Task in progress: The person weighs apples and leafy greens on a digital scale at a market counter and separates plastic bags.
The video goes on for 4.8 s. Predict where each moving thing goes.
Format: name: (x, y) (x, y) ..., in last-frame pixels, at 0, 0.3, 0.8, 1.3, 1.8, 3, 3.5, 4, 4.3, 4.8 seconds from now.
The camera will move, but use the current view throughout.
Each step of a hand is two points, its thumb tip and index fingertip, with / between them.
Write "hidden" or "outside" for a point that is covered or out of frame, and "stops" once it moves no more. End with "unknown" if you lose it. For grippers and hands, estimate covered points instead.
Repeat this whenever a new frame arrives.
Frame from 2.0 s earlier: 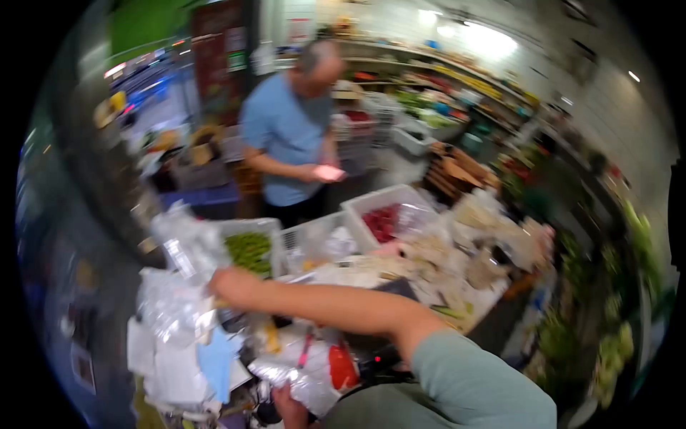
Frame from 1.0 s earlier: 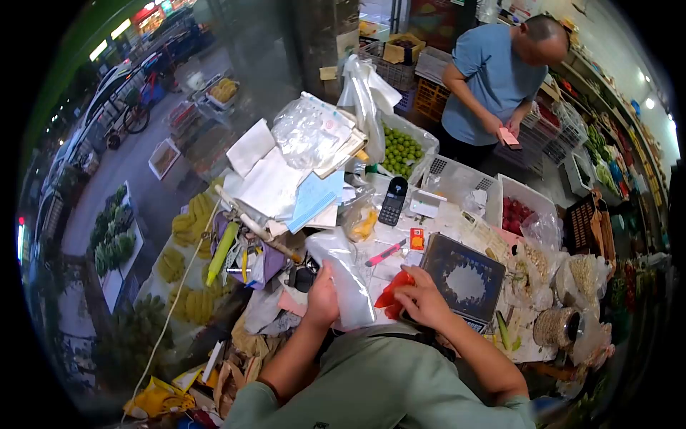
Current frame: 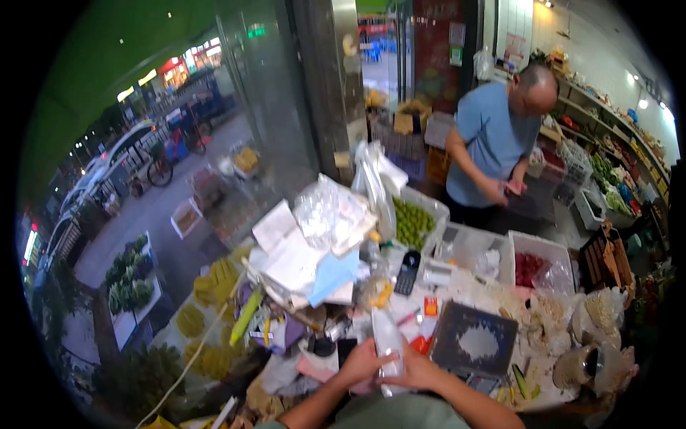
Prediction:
white plastic bag bundle: (388, 349) (392, 342) (383, 328) (415, 318) (422, 224) (374, 184) (374, 184) (374, 184) (374, 184) hidden
left hand: (397, 356)/(390, 344) (394, 349)/(392, 342) (374, 334)/(372, 326) (365, 343)/(363, 337) (334, 358)/(331, 358) (323, 379)/(325, 379) outside unknown
right hand: (381, 378)/(392, 332) (400, 355)/(405, 335) (433, 335)/(438, 320) (433, 303)/(433, 307) (426, 176)/(428, 177) (366, 246)/(364, 224) (359, 421)/(344, 404) outside outside outside

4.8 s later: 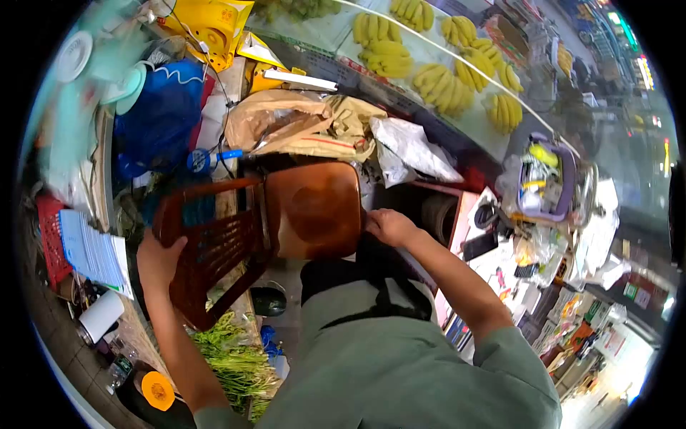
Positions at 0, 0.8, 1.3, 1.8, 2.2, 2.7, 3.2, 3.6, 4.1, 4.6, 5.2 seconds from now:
red plastic bag bundle: hidden hidden hidden hidden hidden hidden hidden hidden (308, 194) (292, 205) (292, 205)
tan woven sack with red stripe: (345, 131) (345, 145) (344, 129) (339, 143) (346, 158) (359, 171) (365, 183) (341, 151) (335, 130) (341, 133) (345, 141)
left hand: (180, 239)/(158, 231) (167, 268)/(143, 260) (168, 265)/(145, 259) (167, 266)/(144, 263) (153, 299)/(136, 295) (174, 264)/(146, 231) (173, 265)/(140, 241) (171, 265)/(143, 243) (169, 251)/(145, 242) (176, 237)/(152, 230) (176, 243)/(140, 235)
right hand: (369, 229)/(368, 216) (355, 132)/(357, 125) (374, 104)/(379, 102) (332, 158)/(336, 164) (311, 146)/(310, 143) (314, 145)/(313, 141) (316, 147)/(316, 143) (336, 150)/(335, 145) (328, 205)/(330, 201) (362, 140)/(365, 134) (363, 136)/(366, 133)

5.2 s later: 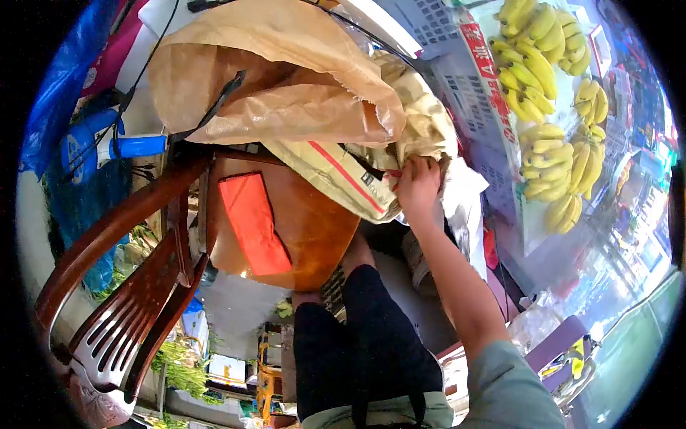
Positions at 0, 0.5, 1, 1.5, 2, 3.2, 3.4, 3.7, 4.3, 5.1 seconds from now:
red plastic bag bundle: (254, 223) (254, 223) (254, 223) (254, 223) (254, 223) (254, 223) (254, 223) (254, 223) (244, 212) outside
white plastic bag bundle: hidden hidden hidden hidden hidden (428, 182) (406, 250) (262, 310) (242, 263) outside
tan woven sack with red stripe: (384, 166) (377, 175) (380, 180) (374, 186) (378, 183) (378, 156) stops
right hand: (411, 163)/(416, 157) (412, 167)/(416, 159) (402, 127)/(407, 114) (392, 142)/(395, 130) (406, 109)/(408, 103) (433, 193)/(429, 205) (397, 288)/(395, 300) (292, 333)/(290, 327) (237, 262)/(249, 253) outside

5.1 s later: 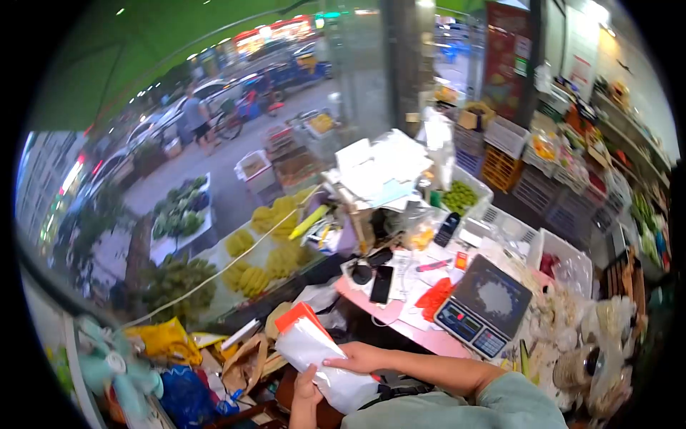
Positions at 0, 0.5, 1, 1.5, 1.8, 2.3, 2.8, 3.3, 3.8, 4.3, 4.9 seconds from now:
red plastic bag bundle: (300, 319) (310, 284) (384, 258) (440, 244) (437, 230) (434, 225) (431, 228) (438, 266) (434, 236) (433, 223) (350, 157)
white plastic bag bundle: (325, 363) (358, 329) (420, 301) (449, 261) (447, 250) (447, 253) (443, 249) (450, 245) (454, 245) (471, 239) (503, 79)
left hand: (313, 363)/(317, 351) (338, 317)/(340, 310) (410, 292)/(400, 287) (453, 253)/(444, 251) (446, 236)/(445, 233) (440, 226)/(443, 228) (441, 227)/(441, 230) (456, 254)/(454, 241) (456, 242)/(454, 240) (438, 225)/(436, 223) (352, 159)/(352, 157)
right hand: (327, 365)/(326, 359) (419, 355)/(416, 354) (464, 319)/(467, 286) (468, 287)/(469, 255) (450, 269)/(458, 244) (438, 267)/(449, 247) (441, 268)/(451, 242) (454, 270)/(462, 241) (515, 261)/(525, 258) (503, 224)/(500, 227) (489, 9)/(497, 14)

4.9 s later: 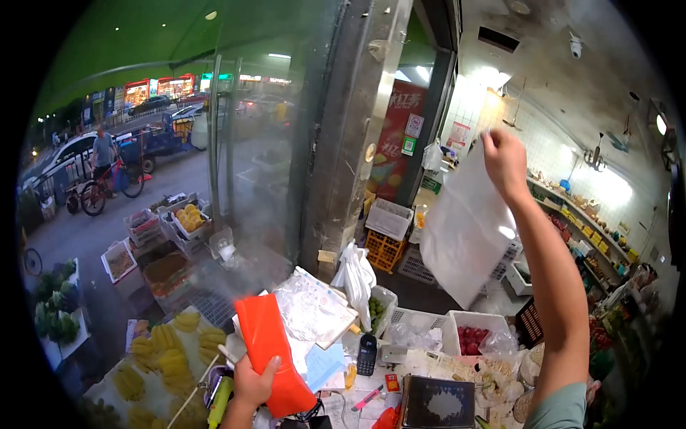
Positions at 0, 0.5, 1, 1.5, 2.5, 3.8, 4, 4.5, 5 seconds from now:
red plastic bag bundle: (272, 354) (274, 345) (276, 349) (276, 355) (364, 424) (408, 405) (458, 362) (465, 184) (415, 140)
white plastic bag bundle: (469, 223) (412, 135) (404, 149) (380, 151) stops
left hand: (277, 358)/(272, 349) (278, 361)/(272, 354) (281, 362)/(274, 356) (282, 362)/(279, 352) (345, 419)/(342, 408) (382, 405)/(385, 394) (367, 403)/(354, 384) (283, 348)/(280, 341) (279, 349)/(273, 338)
right hand: (485, 135)/(488, 141) (420, 39)/(428, 43) (397, 45)/(401, 43) (339, 356)/(316, 333) outside/(392, 424) (447, 382)/(445, 379) (497, 314)/(493, 312) (480, 102)/(484, 105) (412, 37)/(416, 39)

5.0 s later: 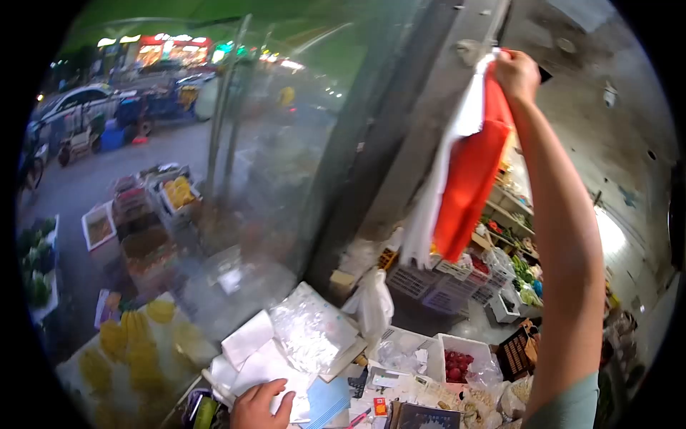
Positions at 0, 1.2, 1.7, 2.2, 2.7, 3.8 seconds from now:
left hand: (287, 395)/(280, 381) outside unknown
right hand: (502, 52)/(501, 55) outside outside outside unknown

